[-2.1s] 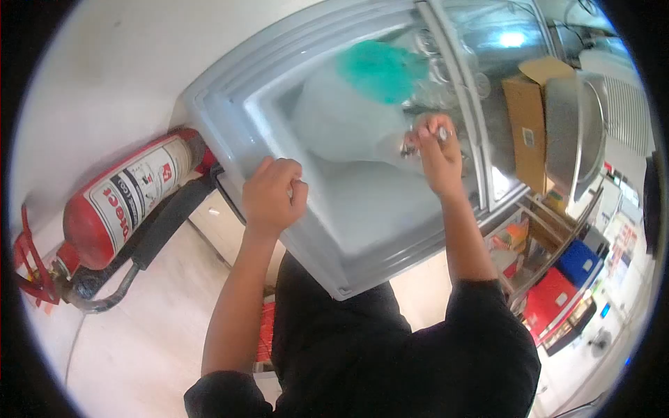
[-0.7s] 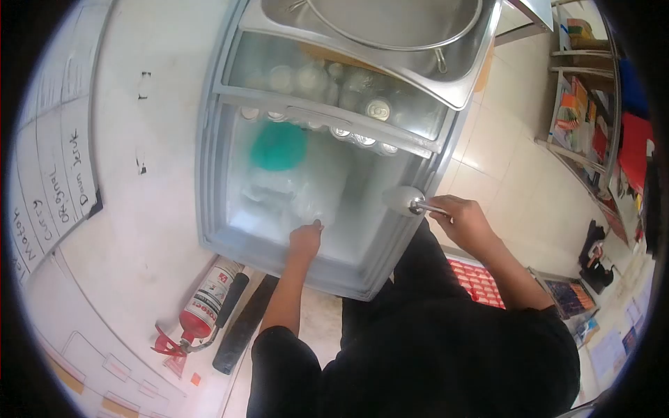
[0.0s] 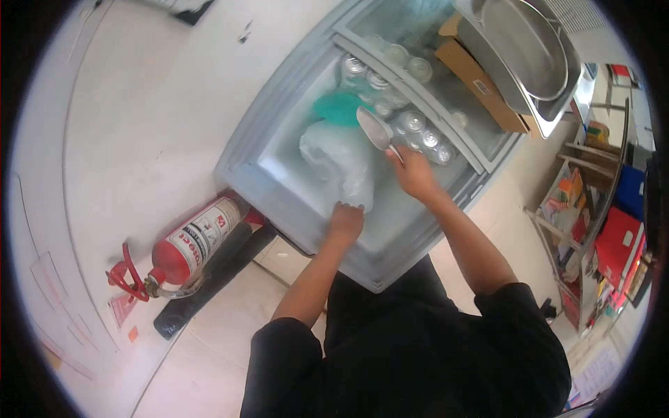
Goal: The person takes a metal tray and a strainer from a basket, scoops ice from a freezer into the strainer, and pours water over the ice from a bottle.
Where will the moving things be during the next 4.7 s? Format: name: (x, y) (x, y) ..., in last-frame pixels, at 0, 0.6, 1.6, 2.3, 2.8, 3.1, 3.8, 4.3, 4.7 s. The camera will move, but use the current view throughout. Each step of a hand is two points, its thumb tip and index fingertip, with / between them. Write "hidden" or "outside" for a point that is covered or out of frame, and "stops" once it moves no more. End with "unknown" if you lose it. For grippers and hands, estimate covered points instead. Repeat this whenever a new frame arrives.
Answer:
metal ice scoop: (380, 136) (371, 140) (342, 172) (379, 116) (356, 131) (348, 137) (329, 150) (374, 108) (358, 101)
clear plastic bag of ice: (340, 159) (347, 139) stops
left hand: (358, 215)/(358, 213) (301, 205)/(299, 203) (300, 206)/(295, 206) (297, 206)/(293, 207) (298, 208)/(295, 208) stops
right hand: (389, 153)/(395, 153) (371, 152)/(375, 152) (342, 177)/(344, 180) (372, 120)/(381, 120) (363, 135)/(367, 132) (345, 165)/(348, 163) (334, 158)/(339, 156) (378, 133)/(390, 126) (349, 125)/(362, 118)

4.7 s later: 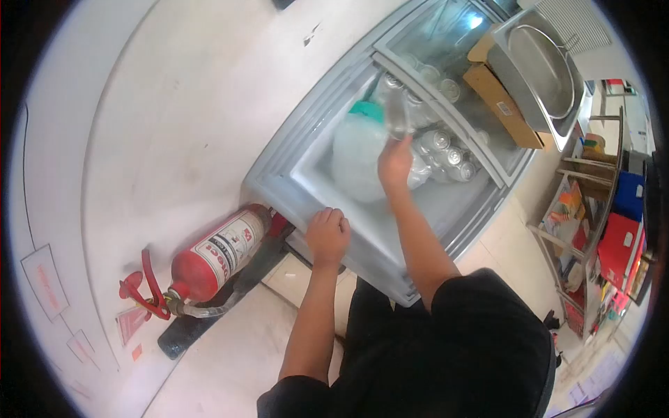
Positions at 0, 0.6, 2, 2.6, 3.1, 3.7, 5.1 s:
metal ice scoop: (397, 118) (399, 152) (367, 205) hidden hidden hidden hidden
right hand: (390, 140)/(399, 135) (375, 156)/(380, 152) (378, 209)/(379, 209) (353, 189)/(354, 189) (355, 190)/(356, 187) (356, 185)/(357, 179) (353, 191)/(351, 183)

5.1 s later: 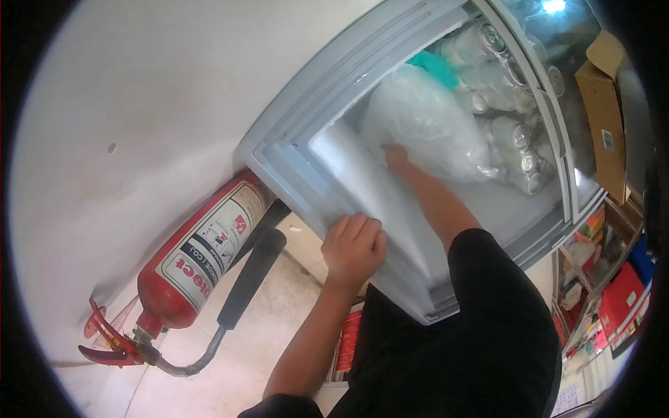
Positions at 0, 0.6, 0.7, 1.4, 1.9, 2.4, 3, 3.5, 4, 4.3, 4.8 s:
metal ice scoop: hidden hidden hidden hidden hidden hidden (459, 214) (524, 253) (523, 255) (527, 255) (528, 251)
left hand: (371, 230)/(374, 231) (371, 231)/(373, 234) (370, 229)/(375, 232) (367, 231)/(374, 231) (368, 230)/(375, 231) (370, 232)/(375, 233) (394, 218)/(393, 216) (400, 161)/(388, 155) (389, 155)/(373, 142) (387, 161)/(379, 153) (631, 213)/(627, 180)
right hand: (385, 157)/(385, 147) (386, 157)/(385, 152) (388, 157)/(388, 154) (385, 155)/(384, 146) (371, 143)/(366, 137) (405, 174)/(401, 167) (471, 236)/(474, 223) (528, 254)/(537, 233) (531, 255)/(538, 236) (537, 258)/(541, 239) (537, 261)/(544, 244)

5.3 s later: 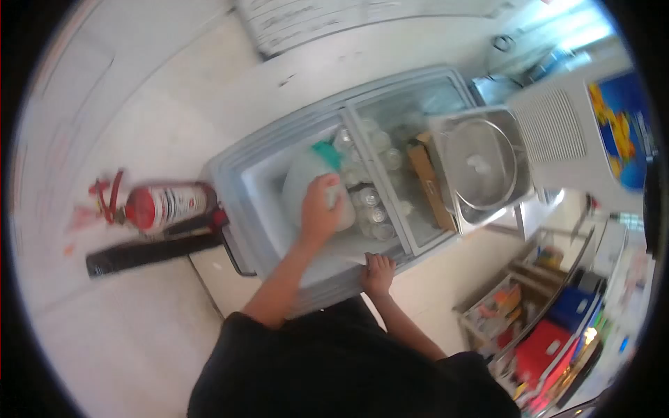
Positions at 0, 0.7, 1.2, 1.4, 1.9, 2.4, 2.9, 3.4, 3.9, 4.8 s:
metal ice scoop: (354, 257) (310, 216) hidden hidden hidden hidden hidden (287, 200) (302, 208) (293, 193)
left hand: (341, 196)/(334, 179) (250, 237)/(232, 232) (251, 237)/(234, 234) (247, 235)/(234, 234) (223, 193)/(219, 198) stops
right hand: (365, 267)/(368, 256) (315, 223)/(316, 219) (299, 194)/(298, 193) (299, 197)/(299, 195) (300, 199)/(299, 195) (298, 212)/(297, 209) (295, 196)/(295, 194) (282, 198)/(285, 192) (300, 208)/(305, 195) (292, 193)/(298, 184)

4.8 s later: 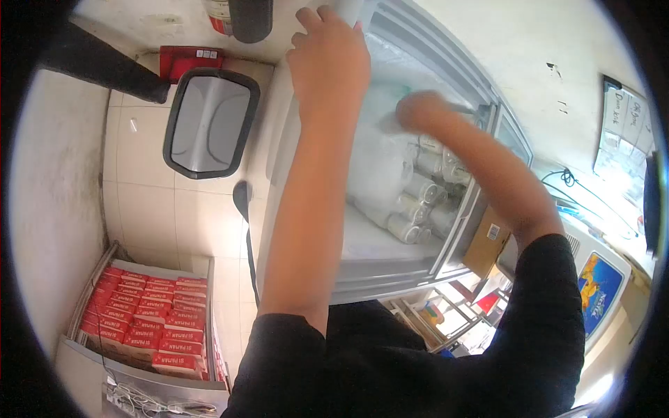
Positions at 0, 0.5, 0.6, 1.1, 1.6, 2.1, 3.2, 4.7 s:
metal ice scoop: (394, 123) (411, 127) (422, 127) (426, 137) (421, 130) (387, 146) (441, 116) (471, 341)
clear plastic bag of ice: (378, 155) (378, 155) (378, 155) (378, 155) (378, 155) (378, 155) (378, 155) (365, 140)
left hand: (358, 27)/(323, 23) (358, 26)/(324, 21) (358, 26)/(325, 21) (358, 27)/(327, 23) (351, 34)/(326, 30) (356, 17)/(325, 15) (363, 25)/(332, 21) (386, 175)/(374, 155)
right hand: (401, 125)/(411, 121) (443, 122)/(444, 110) (463, 112)/(461, 104) (462, 77)/(456, 111) (446, 97)/(432, 123) (390, 114)/(390, 128) (452, 73)/(445, 100) (465, 343)/(465, 345)

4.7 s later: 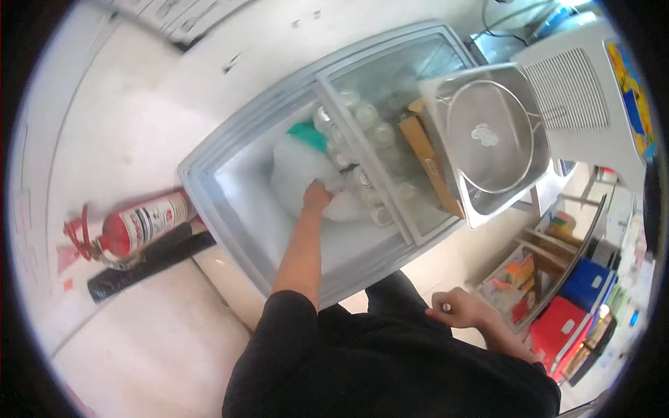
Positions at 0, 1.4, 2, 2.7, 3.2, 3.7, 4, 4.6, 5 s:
metal ice scoop: (446, 307) (398, 318) (322, 238) (346, 250) (460, 304) (454, 312) (458, 318) (423, 346) (532, 292)
large chunk of ice: hidden hidden (264, 202) (273, 255) (524, 145) (485, 138) stops
sliding glass freezer lid: (410, 131) (410, 131) (410, 131) (410, 131) (410, 131) (410, 131) (401, 149) (342, 198) (312, 212)
left hand: (338, 190)/(322, 184) (302, 175)/(287, 167) (255, 222)/(239, 207) (266, 308)/(240, 285) (551, 205)/(573, 177) (487, 156)/(475, 135) (377, 164)/(357, 162) (288, 222)/(267, 205) (242, 247)/(227, 234)
right hand: (429, 313)/(440, 313) (385, 320)/(392, 320) (311, 238)/(311, 233) (345, 258)/(343, 250) (459, 300)/(456, 299) (456, 304)/(452, 304) (458, 310)/(456, 310) (426, 338)/(424, 337) (531, 288)/(539, 280)

